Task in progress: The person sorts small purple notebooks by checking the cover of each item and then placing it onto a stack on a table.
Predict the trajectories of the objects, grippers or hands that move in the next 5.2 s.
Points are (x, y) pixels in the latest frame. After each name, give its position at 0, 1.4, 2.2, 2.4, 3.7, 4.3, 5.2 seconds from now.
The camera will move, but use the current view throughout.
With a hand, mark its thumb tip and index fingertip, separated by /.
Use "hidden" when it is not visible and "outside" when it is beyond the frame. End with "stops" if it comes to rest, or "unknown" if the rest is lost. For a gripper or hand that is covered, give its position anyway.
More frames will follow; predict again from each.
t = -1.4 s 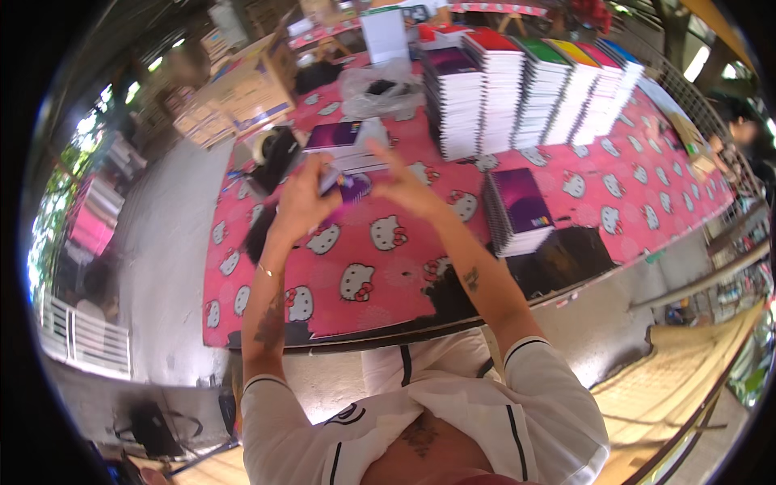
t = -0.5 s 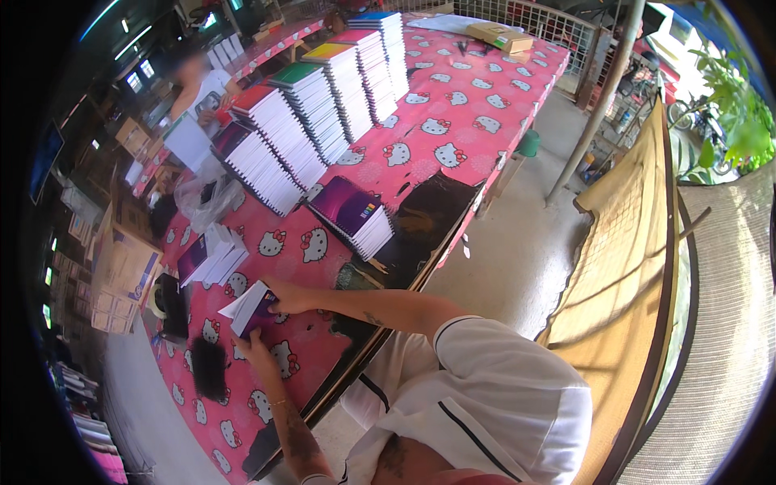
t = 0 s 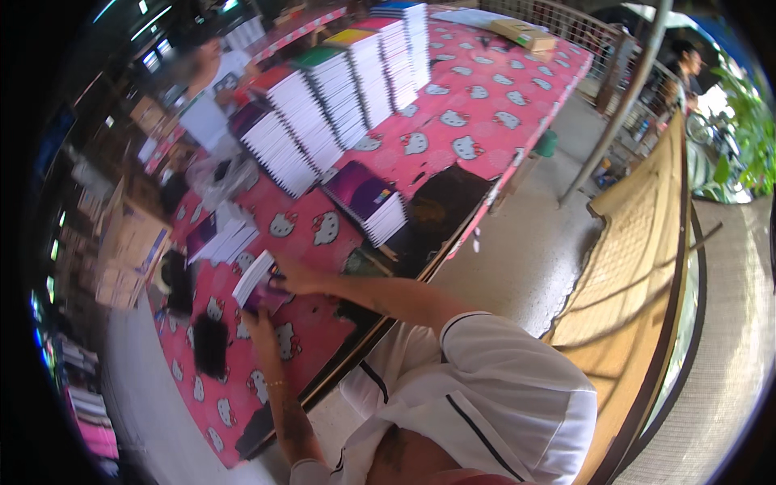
small purple notebook: hidden (261, 261) (301, 308) (310, 303) (314, 304) (312, 305) (324, 330)
left hand: (262, 302)/(249, 296) (248, 266)/(242, 254) (295, 320)/(272, 300) (294, 318)/(272, 298) (277, 322)/(273, 319) (330, 334)/(290, 318) (312, 328)/(276, 316)
right hand: (272, 285)/(264, 254) (293, 261)/(285, 227) (310, 304)/(299, 285) (317, 298)/(311, 288) (324, 300)/(313, 295) (317, 307)/(308, 298) (324, 324)/(313, 316)

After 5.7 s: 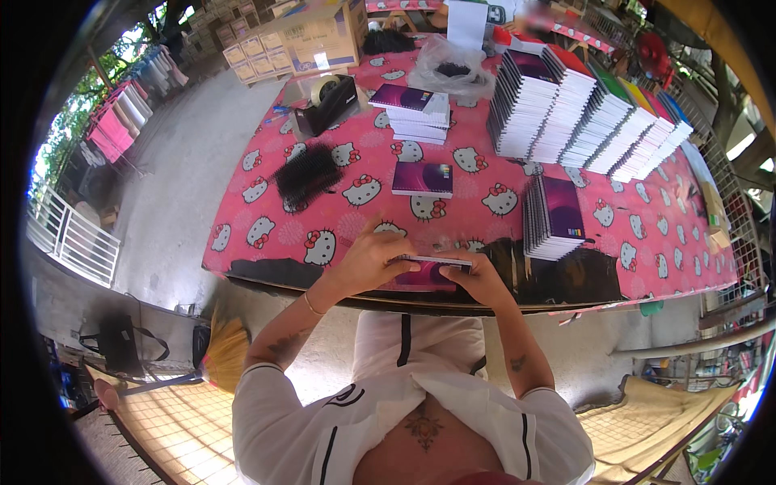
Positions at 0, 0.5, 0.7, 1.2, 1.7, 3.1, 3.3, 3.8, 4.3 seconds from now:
left hand: (414, 270)/(409, 258) (421, 262)/(417, 226) (433, 284)/(413, 233) (431, 290)/(409, 244) (435, 278)/(418, 237) (439, 258)/(441, 243) (441, 259)/(441, 247) (438, 266)/(439, 253) (435, 270)/(430, 253)
right hand: (442, 269)/(434, 254) (439, 261)/(433, 245) (435, 260)/(431, 245) (432, 262)/(426, 246) (430, 266)/(427, 247) (428, 273)/(427, 257) (427, 268)/(428, 252) (455, 263)/(451, 258) (450, 264)/(448, 259)

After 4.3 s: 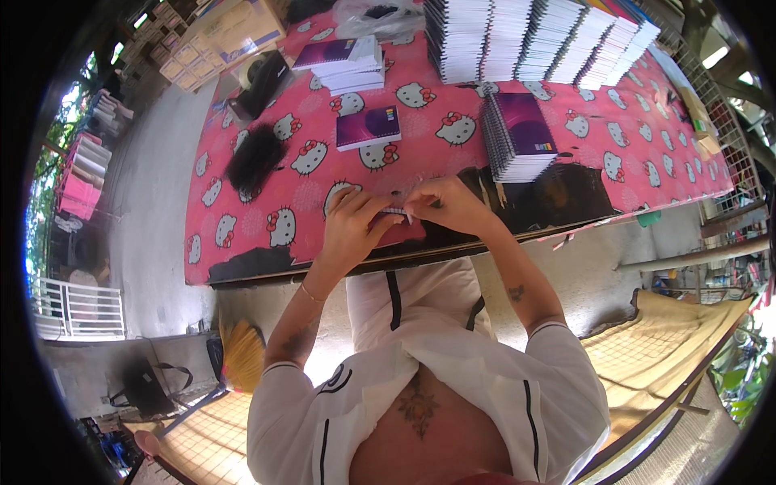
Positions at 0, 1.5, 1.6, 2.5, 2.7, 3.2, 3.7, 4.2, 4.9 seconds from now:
small purple notebook: (390, 217) (529, 121) stops
small purple notebook: (367, 125) (367, 125) (367, 125) (375, 119) (381, 119) (385, 116) (384, 183) (391, 185) (394, 182)
left hand: (398, 220)/(388, 204) (371, 146)/(372, 131) (370, 148)/(370, 133) (369, 124)/(369, 121) (369, 120)/(369, 118) (371, 122)/(371, 114) (380, 180)/(376, 154) (270, 161)/(262, 149) (345, 182)/(345, 177)
right hand: (413, 210)/(411, 205) (523, 131)/(531, 105) (497, 139)/(501, 112) (398, 151)/(402, 124) (397, 144)/(399, 119) (401, 125)/(395, 104) (397, 181)/(400, 155) (403, 184)/(402, 173) (406, 185)/(397, 170)

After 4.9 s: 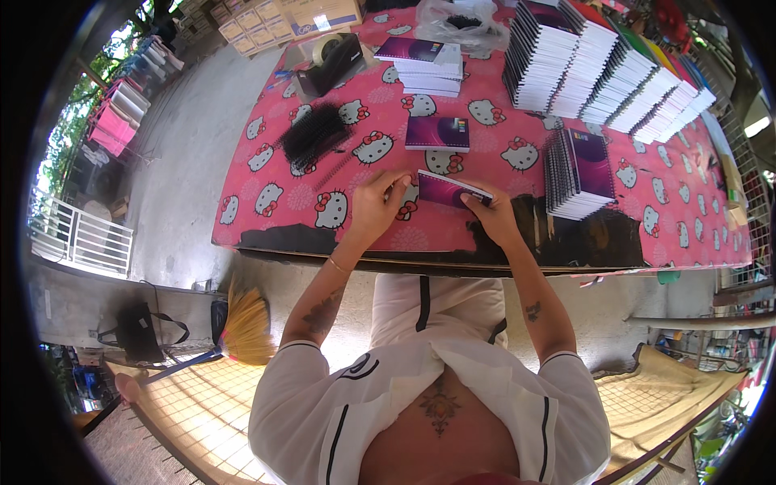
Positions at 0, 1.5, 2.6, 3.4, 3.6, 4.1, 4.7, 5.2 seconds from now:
small purple notebook: (452, 192) (458, 206) (465, 214) (457, 218) (458, 218) (452, 217) (455, 218) (459, 213)
left hand: (406, 181)/(407, 176) (447, 217)/(429, 172) (473, 224)/(455, 172) (456, 214)/(450, 202) (453, 216)/(450, 205) (467, 245)/(456, 196) (478, 238)/(464, 186) (467, 214)/(469, 179)
right hand: (462, 196)/(457, 181) (463, 209)/(462, 193) (463, 213)/(461, 197) (458, 221)/(455, 207) (459, 221)/(454, 207) (458, 219)/(454, 206) (463, 217)/(459, 200) (461, 212)/(461, 201)

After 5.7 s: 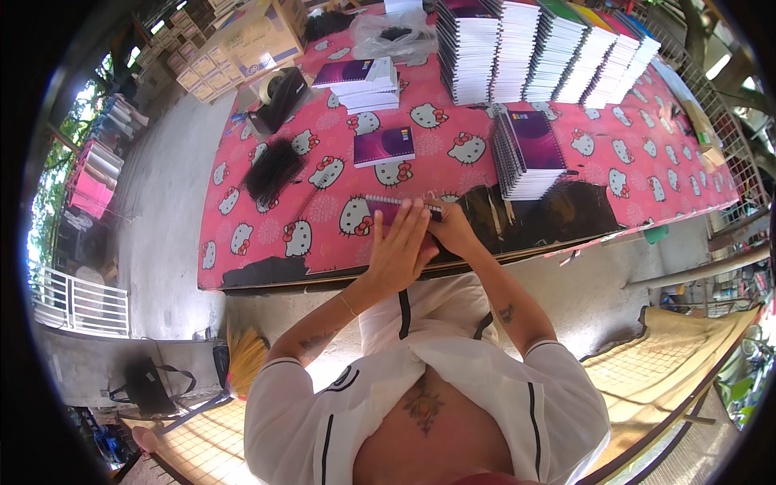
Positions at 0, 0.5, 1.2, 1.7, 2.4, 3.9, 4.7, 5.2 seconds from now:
small purple notebook: (403, 218) (413, 219) (539, 118) (532, 138) stops
small purple notebook: (383, 144) (383, 144) (383, 144) (383, 144) (383, 144) (412, 195) stops
left hand: (435, 238)/(425, 201) (423, 214)/(421, 205) (506, 138)/(520, 130) (508, 144)/(522, 140) (383, 160)/(387, 151) (401, 193)/(400, 169) (343, 188)/(338, 164) (367, 197)/(367, 191)
right hand: (419, 219)/(416, 201) (445, 211)/(442, 205) (547, 171)/(564, 145) (550, 166)/(557, 142) (452, 198)/(447, 181) (426, 196)/(430, 179) (424, 200)/(422, 193) (423, 199)/(421, 192)

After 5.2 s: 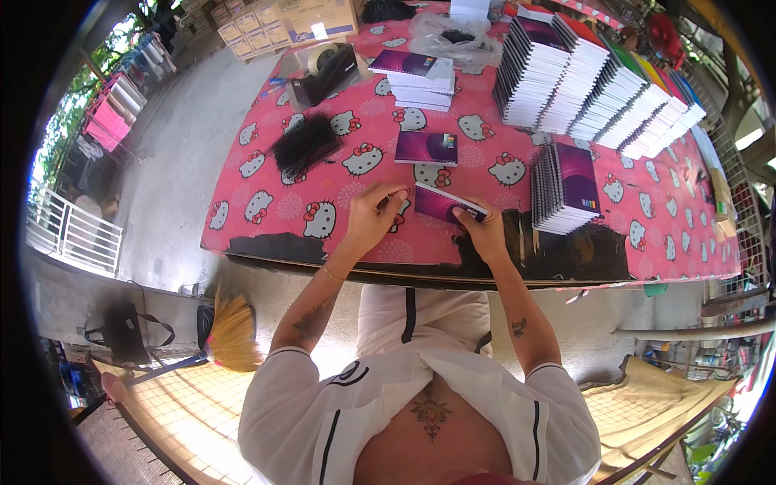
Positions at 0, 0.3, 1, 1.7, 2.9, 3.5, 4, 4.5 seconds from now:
small purple notebook: (447, 206) (449, 205) (448, 207) (441, 222) (422, 218) (417, 220) (443, 223) (430, 228)
left hand: (403, 194)/(403, 189) (402, 191)/(401, 189) (403, 186)/(403, 181) (415, 202)/(411, 191) (400, 217)/(397, 203) (399, 217)/(399, 208) (410, 221)/(410, 206) (406, 214)/(403, 204)
right hand: (456, 209)/(455, 201) (456, 210)/(455, 203) (455, 210)/(454, 204) (447, 222)/(445, 211) (410, 215)/(413, 208) (413, 219)/(410, 207) (460, 232)/(457, 199) (444, 235)/(440, 220)

